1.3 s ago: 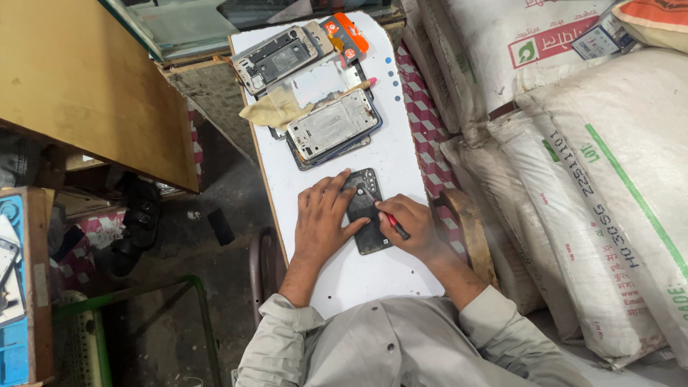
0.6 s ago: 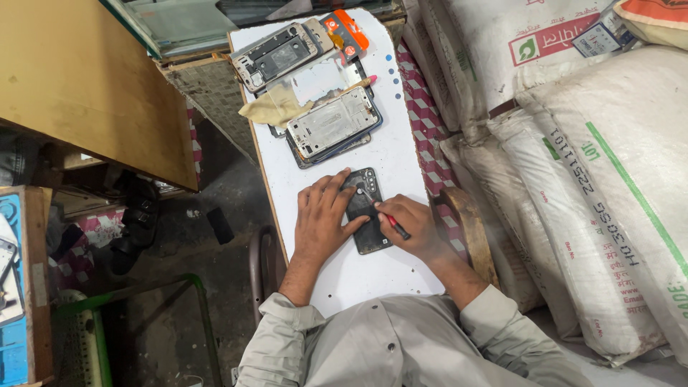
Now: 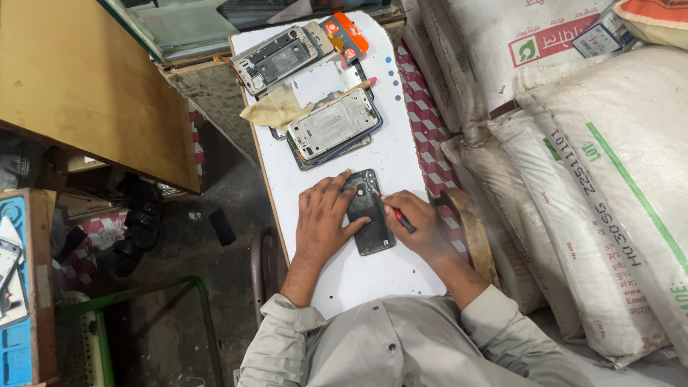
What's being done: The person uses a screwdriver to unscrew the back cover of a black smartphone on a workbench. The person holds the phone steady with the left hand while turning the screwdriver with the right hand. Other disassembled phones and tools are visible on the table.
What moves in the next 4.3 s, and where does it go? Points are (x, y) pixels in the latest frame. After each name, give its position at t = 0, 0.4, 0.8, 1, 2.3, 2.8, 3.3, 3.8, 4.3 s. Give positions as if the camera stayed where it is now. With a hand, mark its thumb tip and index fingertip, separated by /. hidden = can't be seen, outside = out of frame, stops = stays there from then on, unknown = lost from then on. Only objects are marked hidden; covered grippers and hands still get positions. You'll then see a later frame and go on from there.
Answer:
red and black screwdriver: (398, 214) (397, 214) (396, 216) (394, 218) (387, 224) (384, 224) (382, 224) (385, 220) (388, 218)
left hand: (366, 224)/(353, 191) (366, 224)/(353, 190) (366, 224)/(353, 190) (366, 224)/(353, 191) (365, 224)/(350, 182) (364, 223)/(349, 181) (364, 221)/(348, 179) stops
right hand: (386, 211)/(384, 202) (385, 212)/(383, 203) (385, 211)/(382, 202) (384, 211)/(382, 203) (379, 217)/(376, 207) (375, 217)/(373, 206) (372, 219)/(370, 205) (373, 217)/(369, 201) (376, 215)/(373, 201)

